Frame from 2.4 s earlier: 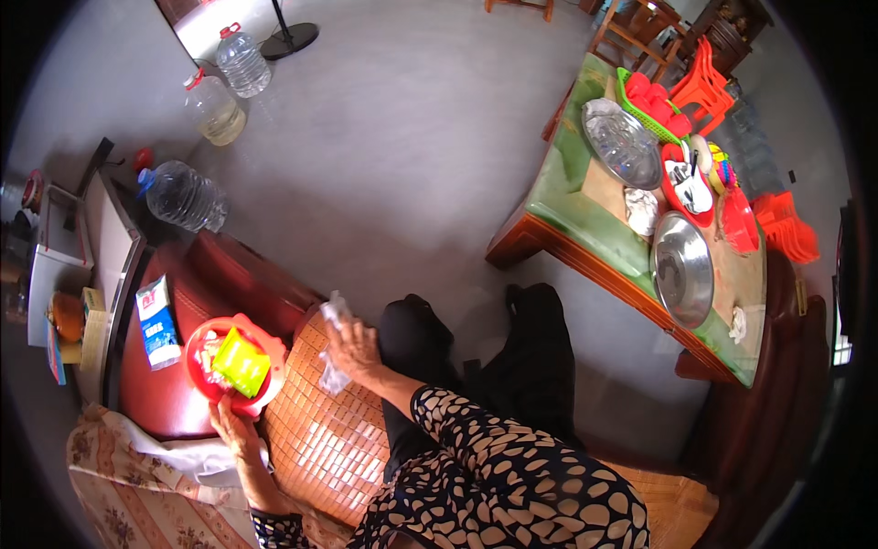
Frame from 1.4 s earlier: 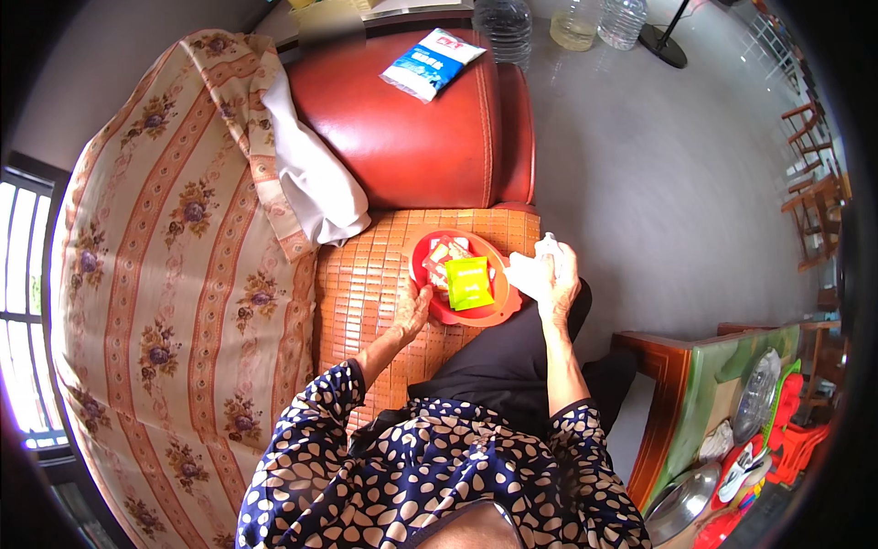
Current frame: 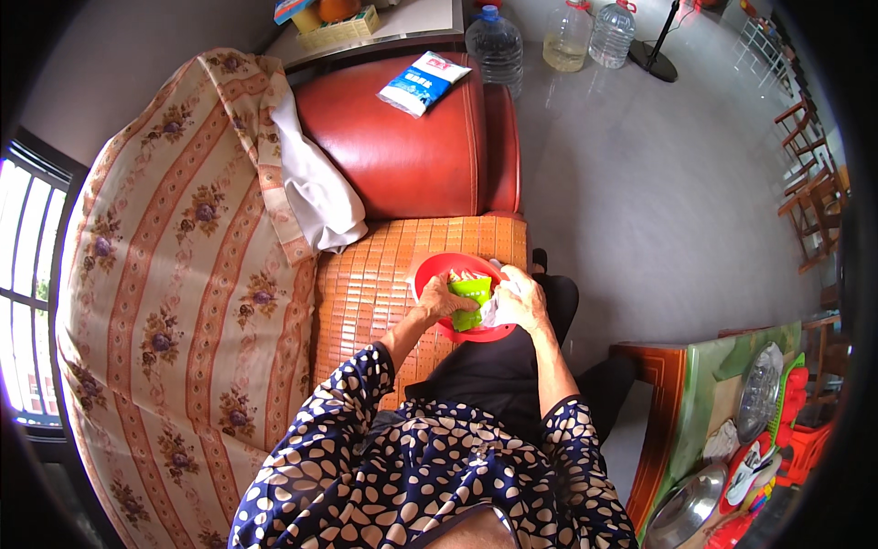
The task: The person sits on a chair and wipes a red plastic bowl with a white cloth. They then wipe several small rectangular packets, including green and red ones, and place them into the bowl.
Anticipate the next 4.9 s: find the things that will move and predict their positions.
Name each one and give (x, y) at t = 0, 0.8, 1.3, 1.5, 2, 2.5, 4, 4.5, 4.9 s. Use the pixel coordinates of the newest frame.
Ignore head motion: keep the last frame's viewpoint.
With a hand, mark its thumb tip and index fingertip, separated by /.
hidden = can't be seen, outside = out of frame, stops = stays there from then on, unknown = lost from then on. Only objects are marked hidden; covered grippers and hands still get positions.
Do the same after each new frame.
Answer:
red plastic bowl: (464, 295) (428, 272) (443, 258) (457, 260) (452, 252) (481, 281) (518, 284) (527, 291) (526, 292)
white cloth: (495, 305) (460, 289) (471, 285) (481, 290) (476, 292) (518, 221) (491, 337) (509, 258) (502, 344)
green packet: (469, 302) (378, 310) (390, 324) (392, 319) (399, 309) stops
stack of red packets: (464, 281) (388, 304) (383, 308) stops
left hand: (477, 307)/(459, 276) (381, 311)/(372, 292) (393, 328)/(367, 301) (395, 320)/(368, 290) (435, 271)/(440, 259) (447, 273)/(453, 255) (479, 281)/(478, 254) (481, 276)/(489, 252) (483, 278)/(487, 252)
right hand: (501, 288)/(504, 269) (462, 271)/(471, 254) (476, 268)/(488, 256) (489, 272)/(502, 260) (490, 272)/(501, 265) (516, 264)/(530, 211) (497, 354)/(489, 335) (501, 304)/(497, 281) (505, 362)/(486, 341)

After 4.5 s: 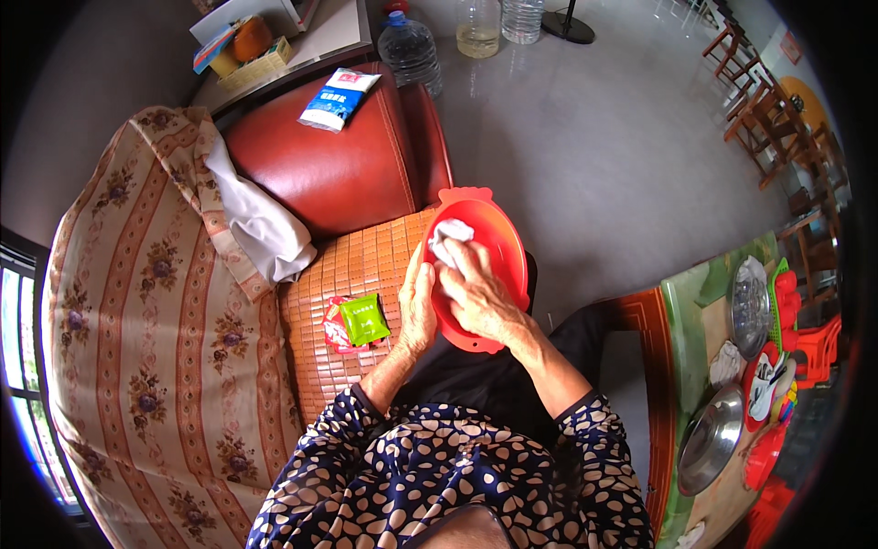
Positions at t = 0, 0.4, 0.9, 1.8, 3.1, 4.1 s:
red plastic bowl: (476, 269) (475, 270) (469, 262) (443, 232) (485, 264) (488, 235)
white cloth: (450, 242) (464, 326) (485, 266) (522, 262) (504, 221) (537, 211)
left hand: (426, 266)/(430, 242) (428, 267)/(427, 242) (432, 264)/(426, 235) (405, 236)/(392, 214) (456, 282)/(451, 233) (448, 254)/(421, 236)
right hand: (453, 288)/(444, 267) (472, 343)/(447, 327) (484, 304)/(479, 288) (531, 279)/(517, 263) (498, 257)/(491, 225) (531, 232)/(537, 204)

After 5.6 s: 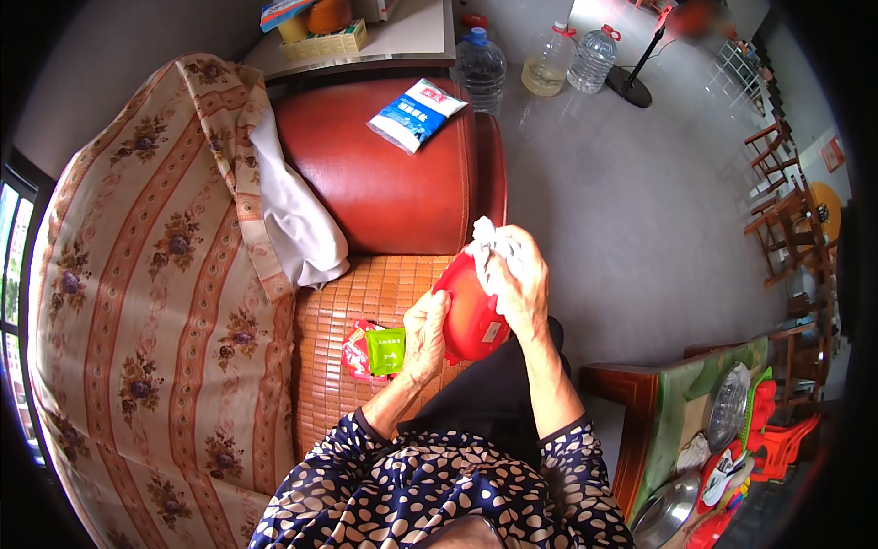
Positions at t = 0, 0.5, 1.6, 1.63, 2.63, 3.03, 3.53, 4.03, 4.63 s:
red plastic bowl: (469, 305) (451, 268) (475, 291) (474, 292) (497, 325) (512, 343) (513, 375) (517, 357) (518, 357)
white cloth: (488, 247) (423, 260) (473, 282) (473, 275) (551, 329) (547, 326) (533, 340) (551, 330) (494, 354)
left hand: (444, 293)/(459, 290) (422, 273)/(429, 253) (415, 276)/(448, 261) (419, 277)/(451, 264) (433, 294)/(466, 281) (485, 317)/(504, 326) (495, 340)/(506, 355) (487, 340)/(498, 361) (505, 392)/(504, 357)
right hand: (491, 255)/(492, 235) (417, 310)/(410, 289) (472, 324)/(475, 294) (475, 317)/(478, 284) (545, 347)/(561, 321) (543, 346)/(557, 324) (524, 357)/(535, 343) (550, 325)/(552, 317) (497, 371)/(498, 357)

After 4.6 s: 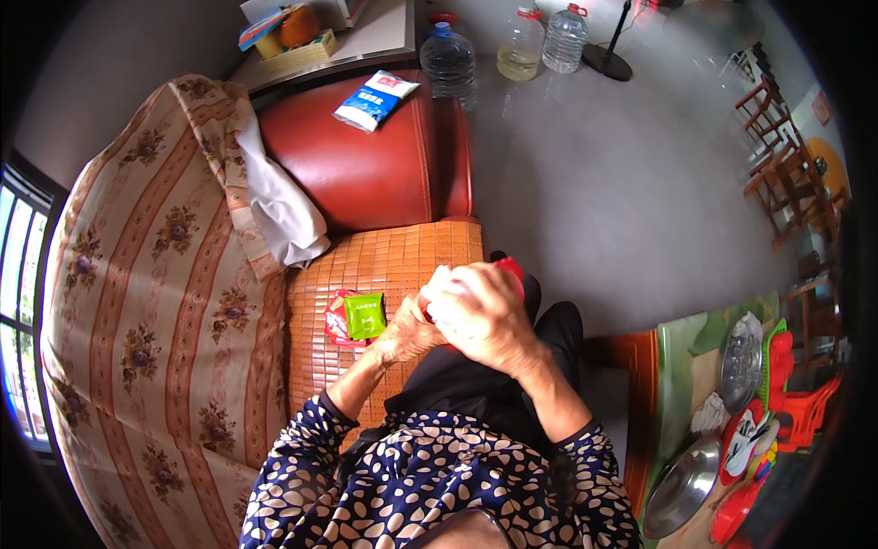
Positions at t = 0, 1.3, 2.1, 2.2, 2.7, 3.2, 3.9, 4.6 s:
red plastic bowl: (477, 299) (473, 307) (463, 333) (468, 329) (459, 314) (447, 294) (445, 290) (460, 263)
white cloth: (442, 288) (464, 293) (458, 307) (456, 308) (501, 282) (516, 280) (484, 322) (517, 301)
left hand: (466, 334)/(464, 301) (472, 344)/(461, 322) (483, 341)/(478, 304) (485, 339)/(481, 309) (468, 333)/(456, 307) (442, 297)/(432, 273) (419, 272)/(425, 265) (422, 280)/(401, 279)
right hand: (450, 308)/(444, 289) (465, 309)/(469, 293) (470, 310)/(467, 295) (466, 312)/(463, 296) (493, 278)/(493, 270) (512, 276)/(510, 268) (492, 336)/(491, 318) (504, 278)/(509, 266)

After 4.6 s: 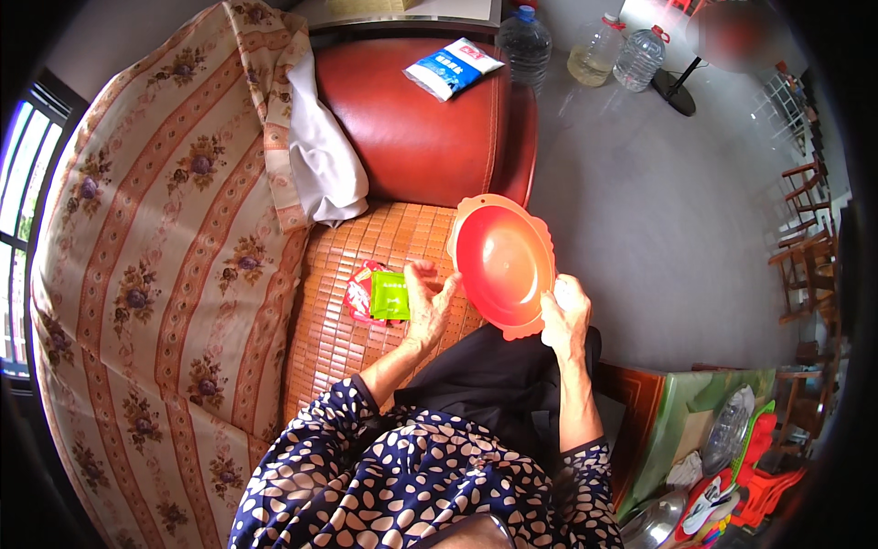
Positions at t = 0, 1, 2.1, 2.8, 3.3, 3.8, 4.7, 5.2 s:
red plastic bowl: (503, 265) (464, 237) stops
white cloth: (551, 318) (542, 297) (518, 291) (516, 273) (500, 288) (491, 271) (498, 320) (508, 300)
green packet: (390, 295) (390, 295) (450, 285) (486, 298) (498, 296) (495, 299) (489, 284) (491, 292)
left hand: (463, 274)/(439, 267) (465, 270)/(450, 276) (445, 287)/(443, 260) (475, 278)/(499, 260) (469, 272)/(509, 266) (441, 254)/(502, 256) (466, 262)/(497, 248) (468, 265)/(494, 247)
right hand: (545, 292)/(552, 280) (547, 286)/(550, 282) (516, 290)/(529, 265) (514, 287)/(520, 262) (484, 320)/(478, 303) (478, 305)/(472, 284) (501, 334)/(500, 310) (514, 311)/(520, 285)

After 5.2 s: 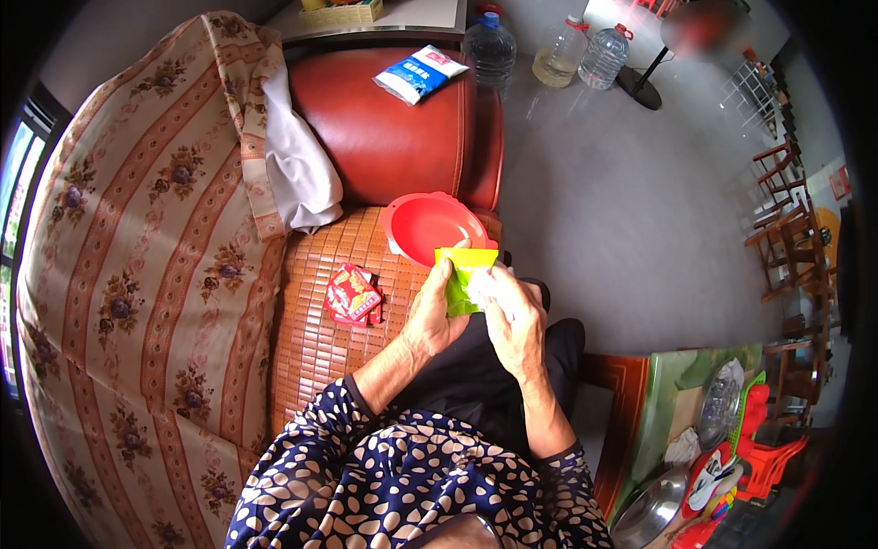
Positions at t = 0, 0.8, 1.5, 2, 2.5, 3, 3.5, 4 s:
white cloth: (484, 288) (474, 285) (515, 302) (540, 267) (511, 266) (472, 265) (479, 284) (508, 280)
green packet: (466, 280) (480, 286) (477, 275) (517, 261) (473, 270) (477, 274) (471, 270) (473, 267)
left hand: (442, 256)/(467, 239) (436, 257)/(485, 250) (459, 260)/(480, 249) (457, 258)/(471, 256) (467, 269)/(483, 250) (462, 301)/(481, 263) (445, 261)/(486, 256) (450, 254)/(483, 244)
right hand: (490, 298)/(494, 272) (471, 321)/(459, 301) (514, 290)/(518, 274) (520, 274)/(530, 260) (498, 296)/(508, 267) (475, 305)/(465, 274) (473, 319)/(471, 290) (491, 312)/(494, 285)

